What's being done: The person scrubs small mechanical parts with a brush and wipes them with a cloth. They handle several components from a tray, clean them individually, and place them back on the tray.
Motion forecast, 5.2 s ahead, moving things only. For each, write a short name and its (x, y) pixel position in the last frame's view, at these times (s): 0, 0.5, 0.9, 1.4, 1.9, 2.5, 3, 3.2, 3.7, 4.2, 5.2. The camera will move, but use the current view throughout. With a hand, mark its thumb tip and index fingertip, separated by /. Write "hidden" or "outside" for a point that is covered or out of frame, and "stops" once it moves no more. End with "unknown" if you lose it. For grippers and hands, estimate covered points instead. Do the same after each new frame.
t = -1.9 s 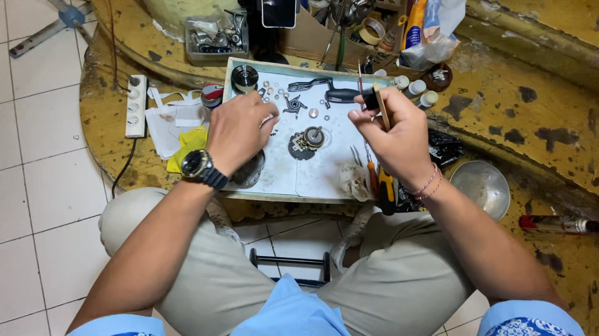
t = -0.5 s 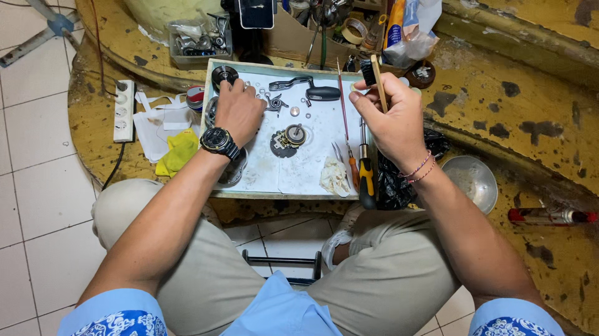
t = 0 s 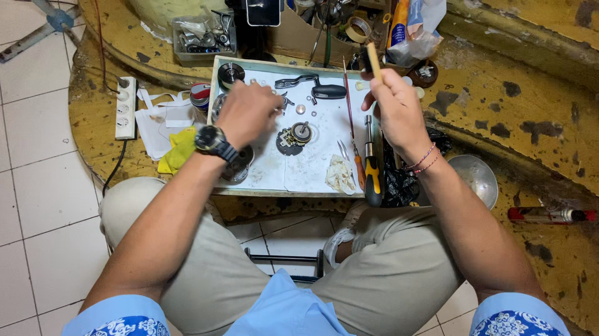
wooden-handled brush: (376, 71) (358, 120) (362, 119) (370, 134) (374, 136) (350, 161) (346, 158) stops
stained white cloth: (340, 175) (340, 175) (340, 175) (340, 175) (340, 175) (340, 175) (342, 175) (329, 166) (306, 127) (306, 110) (280, 100)
left hand: (277, 115)/(277, 114) (284, 129)/(286, 133) (286, 127)/(288, 129) (284, 128)/(289, 126) (292, 143)/(296, 137) (296, 132)/(299, 132) (299, 126)/(301, 123) (301, 127)/(304, 123) (306, 124)/(306, 123) (312, 110)/(311, 115) (287, 96)/(293, 116)
right hand: (374, 80)/(361, 82) (350, 118)/(344, 110) (355, 111)/(349, 104) (359, 113)/(353, 121) (362, 113)/(361, 127) (346, 143)/(357, 148) (341, 177)/(345, 165) (336, 162)/(334, 160) (308, 130)/(298, 118) (311, 104)/(303, 109) (285, 114)/(285, 100)

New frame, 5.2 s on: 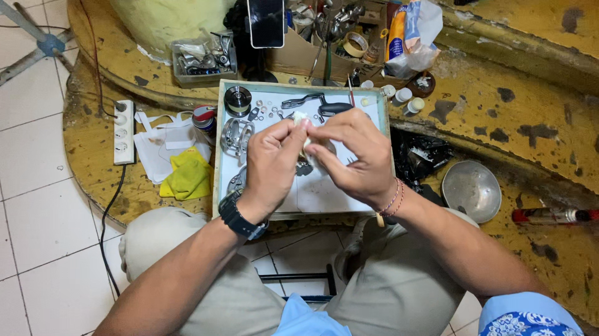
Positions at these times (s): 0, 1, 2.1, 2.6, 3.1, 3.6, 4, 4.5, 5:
wooden-handled brush: (371, 183) (371, 183) (371, 183) (371, 183) (371, 183) (371, 180) (383, 177) (375, 172) (382, 191)
stained white cloth: (305, 131) (311, 127) (318, 137) (330, 132) (348, 203) stops
small metal washer: hidden hidden hidden (305, 115) (292, 121) (315, 135) (312, 152) (317, 170) (326, 179)
left hand: (307, 123)/(314, 143) (320, 148)/(327, 131) (311, 132)/(312, 125) (303, 119)/(303, 110) (287, 123)/(287, 115) (314, 143)/(313, 127) (309, 159)/(310, 143) (314, 176)/(315, 161) (331, 188)/(329, 169)
right hand: (308, 143)/(309, 130) (322, 131)/(319, 126) (333, 127)/(331, 125) (328, 132)/(330, 116) (367, 168)/(356, 161) (358, 157)/(365, 154) (367, 153)/(370, 143) (355, 156)/(347, 145) (356, 181)/(350, 173)

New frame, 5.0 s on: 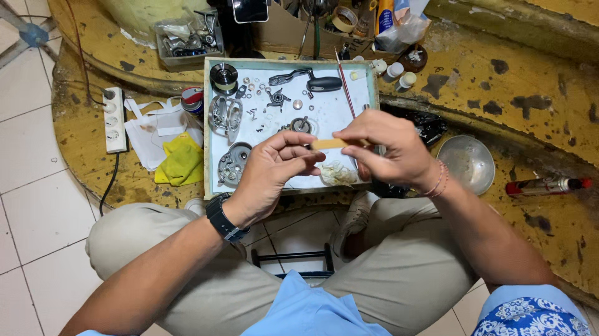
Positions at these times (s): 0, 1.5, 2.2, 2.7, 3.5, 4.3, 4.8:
wooden-handled brush: (358, 142) (363, 124) (354, 125) (372, 134) (353, 132) (343, 125) (347, 124)
small metal washer: (313, 149) (313, 138) (311, 137) (312, 131) (318, 143) (297, 137) (305, 137)
left hand: (318, 157)/(315, 140) (317, 146)/(310, 122) (318, 144)/(308, 118) (313, 139)/(310, 122) (320, 149)/(325, 147) (311, 137)/(319, 138) (312, 138)/(320, 139)
right hand: (342, 148)/(335, 139) (358, 126)/(346, 124) (346, 130)/(334, 125) (337, 132)/(332, 121) (326, 139)/(322, 140) (331, 138)/(326, 125) (337, 131)/(334, 125)

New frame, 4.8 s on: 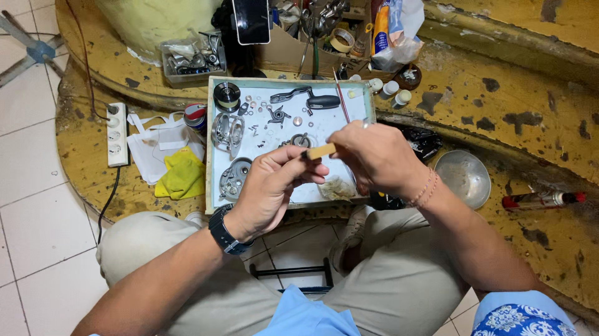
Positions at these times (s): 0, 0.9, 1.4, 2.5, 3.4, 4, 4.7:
wooden-handled brush: (345, 147) (356, 148) (379, 141) (360, 135) (376, 111) (389, 120) (395, 122)
small metal washer: (305, 156) (301, 150) (303, 143) (311, 147) (265, 111) hidden hidden
left hand: (312, 157)/(320, 158) (305, 153)/(300, 150) (303, 145)/(300, 144) (314, 150)/(324, 157) (257, 124)/(255, 127) stops
right hand: (336, 150)/(333, 144) (340, 153)/(335, 145) (349, 144)/(343, 137) (344, 144)/(336, 134) (366, 108)/(364, 112) (374, 119)/(371, 114) (378, 118)/(373, 114)

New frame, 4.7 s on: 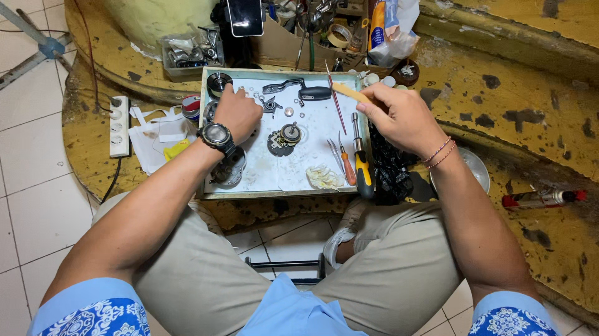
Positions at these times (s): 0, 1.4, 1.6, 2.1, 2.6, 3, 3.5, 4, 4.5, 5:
wooden-handled brush: (371, 103) (347, 166) (344, 171) stops
round metal drive gear: (290, 134) (290, 134) (290, 134) (290, 134) (290, 134) (294, 144) (293, 142) (294, 143) stops
left hand: (253, 114)/(250, 117) (258, 122)/(253, 116) (244, 119)/(243, 118) (236, 146)/(236, 135) (262, 160)/(263, 153) (272, 162)/(267, 150) (286, 161)/(271, 138) (284, 164)/(269, 141) (282, 162)/(280, 135) (283, 163)/(282, 136)
right hand: (362, 104)/(358, 100) (330, 138)/(344, 115) (340, 127)/(345, 112) (344, 138)/(345, 137) (297, 144)/(287, 134) (303, 155)/(287, 137) (300, 152)/(284, 132) (301, 154)/(288, 129) (299, 159)/(288, 132) (297, 159)/(288, 133)

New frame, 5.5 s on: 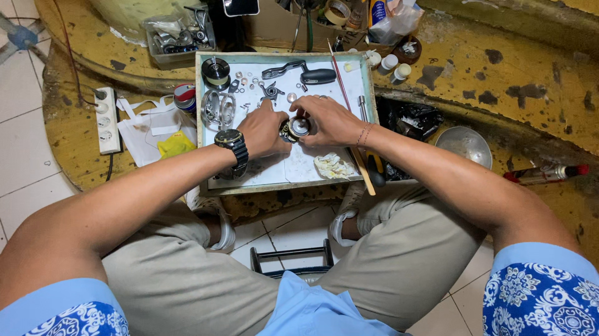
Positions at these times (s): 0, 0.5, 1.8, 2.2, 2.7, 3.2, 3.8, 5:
round metal drive gear: (299, 127) (302, 121) (312, 117) (312, 116) hidden hidden hidden (310, 116)
shiny toothed metal disc: hidden hidden (287, 132) (287, 132) (287, 132) (287, 133) (287, 132) (292, 114)
left hand: (293, 147)/(286, 120) (292, 147)/(285, 122) (284, 150)/(270, 118) (280, 151)/(271, 119) (278, 151)/(270, 123) (278, 149)/(269, 127) (279, 149)/(270, 125) (281, 147)/(271, 121)
right hand: (303, 140)/(292, 112) (304, 135)/(291, 105) (314, 129)/(306, 103) (314, 130)/(308, 103) (294, 146)/(285, 122) (294, 145)/(282, 125) (291, 145)/(282, 123) (298, 124)/(288, 102)

